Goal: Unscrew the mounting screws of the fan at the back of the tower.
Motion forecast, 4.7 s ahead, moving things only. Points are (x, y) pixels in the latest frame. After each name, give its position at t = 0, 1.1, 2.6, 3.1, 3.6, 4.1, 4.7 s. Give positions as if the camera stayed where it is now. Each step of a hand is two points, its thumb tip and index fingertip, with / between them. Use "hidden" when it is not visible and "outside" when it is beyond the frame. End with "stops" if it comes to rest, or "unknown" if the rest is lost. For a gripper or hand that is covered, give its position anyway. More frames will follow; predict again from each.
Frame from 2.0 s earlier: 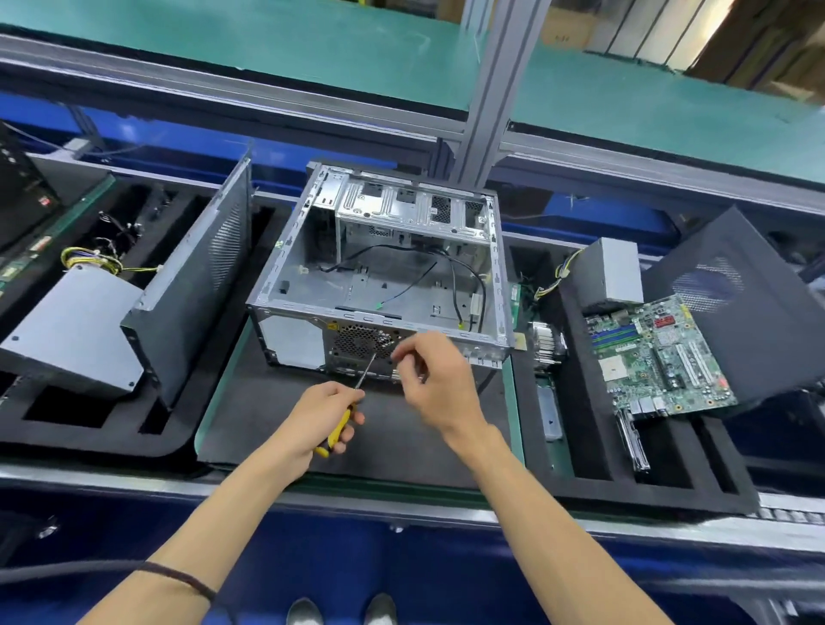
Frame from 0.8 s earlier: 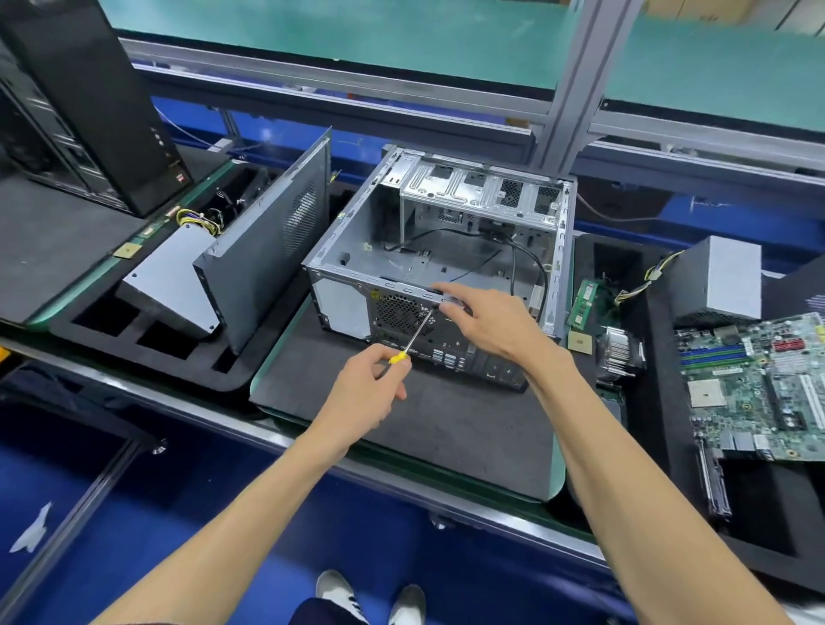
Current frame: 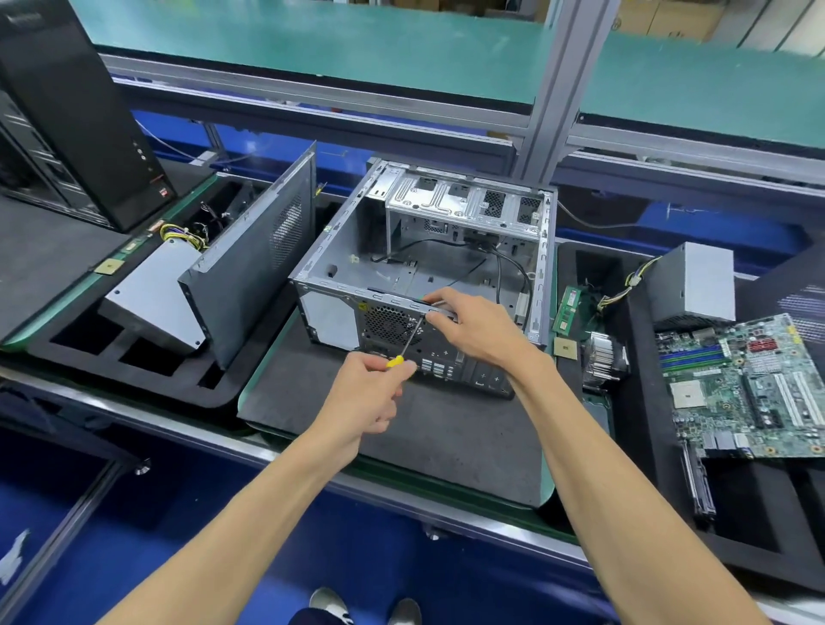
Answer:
left hand: (409, 363)/(392, 377) (409, 364)/(409, 376) (402, 358)/(407, 384) (390, 359)/(393, 382) (412, 368)/(394, 385) (400, 362)/(413, 389) (395, 368)/(372, 371)

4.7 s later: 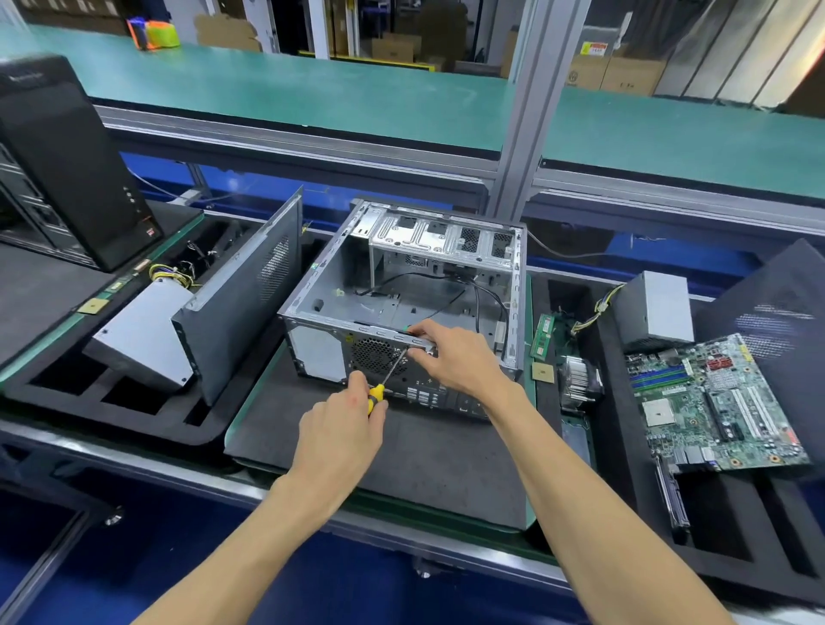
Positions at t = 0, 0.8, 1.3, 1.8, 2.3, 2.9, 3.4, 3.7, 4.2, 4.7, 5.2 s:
yellow and black screwdriver: (375, 394) (379, 396) (389, 403) (384, 399) (382, 396) (383, 399) (380, 406) (382, 403) (381, 401) (377, 395) (375, 398)
left hand: (382, 397)/(360, 401) (389, 403)/(372, 413) (387, 398)/(406, 418) (381, 392)/(383, 415) (398, 404)/(387, 413) (400, 400)/(385, 416) (383, 396)/(394, 415) (383, 387)/(390, 415) (374, 392)/(394, 416) (385, 402)/(369, 410) (392, 398)/(365, 403)
right hand: (408, 346)/(411, 328) (409, 345)/(410, 326) (410, 343)/(411, 327) (409, 344)/(410, 327) (413, 343)/(411, 327) (413, 343)/(411, 329) (412, 343)/(410, 327) (412, 343)/(410, 327) (411, 345)/(406, 325) (409, 347)/(407, 342) (407, 350)/(406, 344)

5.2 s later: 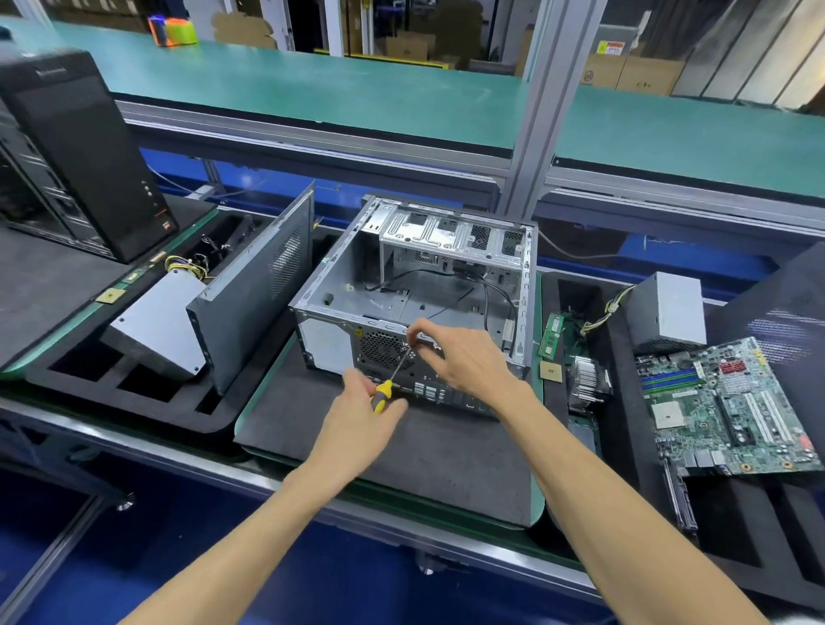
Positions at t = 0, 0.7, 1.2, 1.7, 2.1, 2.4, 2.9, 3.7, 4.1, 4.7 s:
left hand: (399, 391)/(373, 395) (388, 387)/(403, 389) (407, 388)/(400, 400) (380, 385)/(377, 396) (388, 382)/(405, 395) (393, 400)/(381, 407) (387, 389)/(382, 404) (403, 403)/(389, 410) (389, 392)/(369, 390) (383, 385)/(391, 408)

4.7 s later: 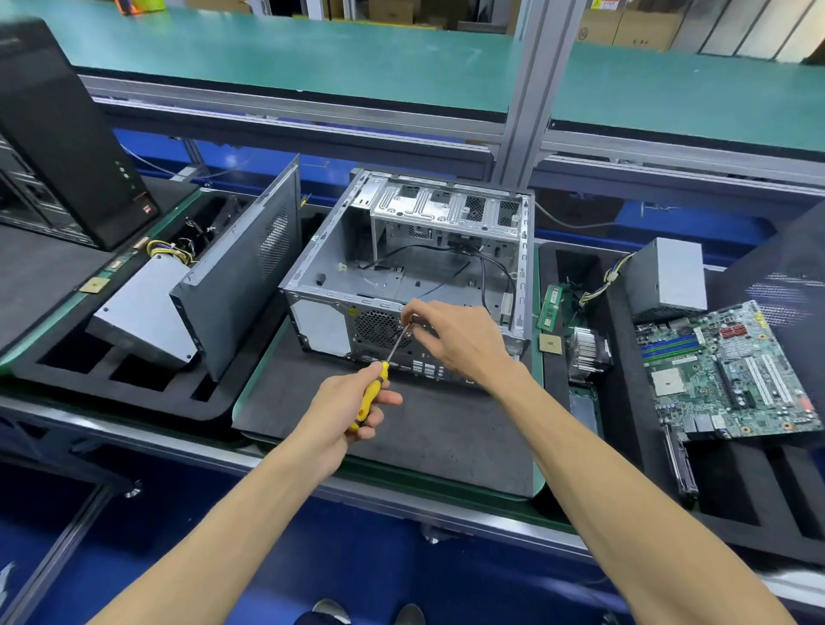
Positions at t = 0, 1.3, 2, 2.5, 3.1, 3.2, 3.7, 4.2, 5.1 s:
yellow and black screwdriver: (378, 379) (376, 373) (381, 371) (381, 366) (383, 374) (382, 368) (381, 375) (360, 377) (340, 402)
small silver screw: (407, 327) (405, 326) (404, 328) (405, 328) (405, 328) (404, 329) (406, 326) (374, 408) (374, 408)
left hand: (381, 365)/(390, 388) (382, 364)/(391, 380) (386, 358)/(396, 381) (393, 375)/(378, 383) (393, 356)/(386, 380) (401, 369)/(377, 383) (385, 362)/(391, 383) (365, 366)/(369, 387) (343, 394)/(346, 410)
right hand: (409, 323)/(408, 317) (408, 324)/(407, 317) (409, 324)/(407, 318) (409, 323)/(407, 318) (408, 323)/(407, 318) (409, 324)/(406, 319) (409, 324)/(405, 319) (415, 330)/(411, 327) (385, 393)/(373, 383)

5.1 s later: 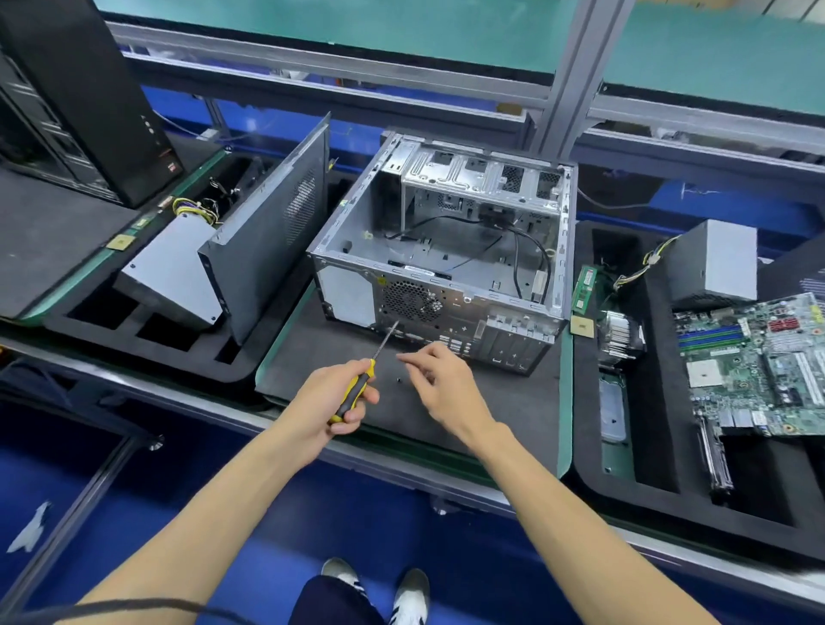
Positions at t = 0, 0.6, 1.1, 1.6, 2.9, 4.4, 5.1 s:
yellow and black screwdriver: (366, 372) (361, 391) (358, 379) (357, 369) (363, 359) (361, 354) (366, 359)
left hand: (370, 365)/(372, 381) (363, 383)/(361, 399) (359, 371)/(359, 386) (356, 365)/(355, 380) (371, 349)/(364, 364) (363, 355)/(360, 370) (369, 351)/(375, 368)
right hand: (410, 366)/(399, 356) (412, 387)/(406, 380) (390, 327)/(401, 338) (352, 273)/(403, 284) (357, 275)/(409, 275) stops

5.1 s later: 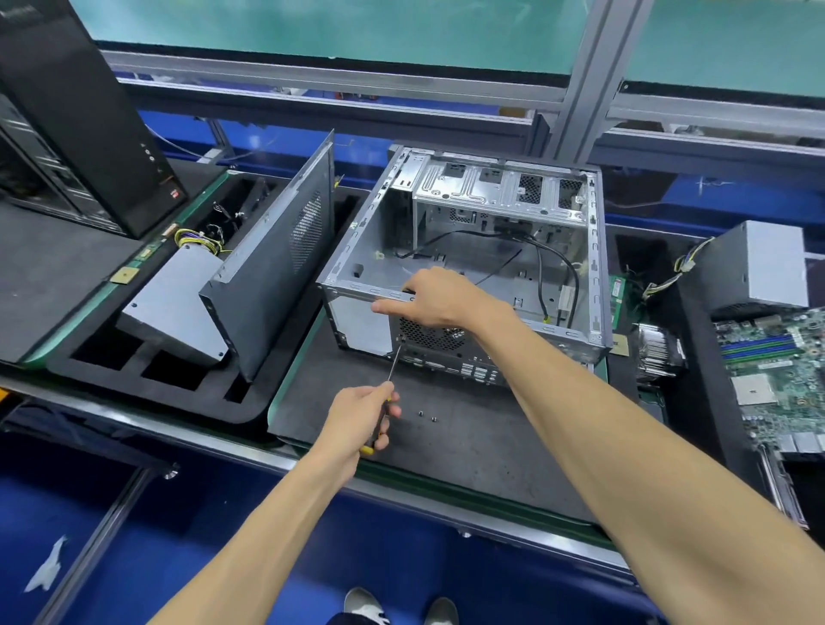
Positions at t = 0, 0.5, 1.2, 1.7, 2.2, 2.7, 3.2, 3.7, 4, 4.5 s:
left hand: (389, 385)/(396, 403) (398, 396)/(399, 394) (377, 386)/(395, 401) (370, 383)/(393, 401) (395, 379)/(386, 397) (398, 393)/(392, 402) (387, 390)/(387, 391) (372, 392)/(372, 388) stops

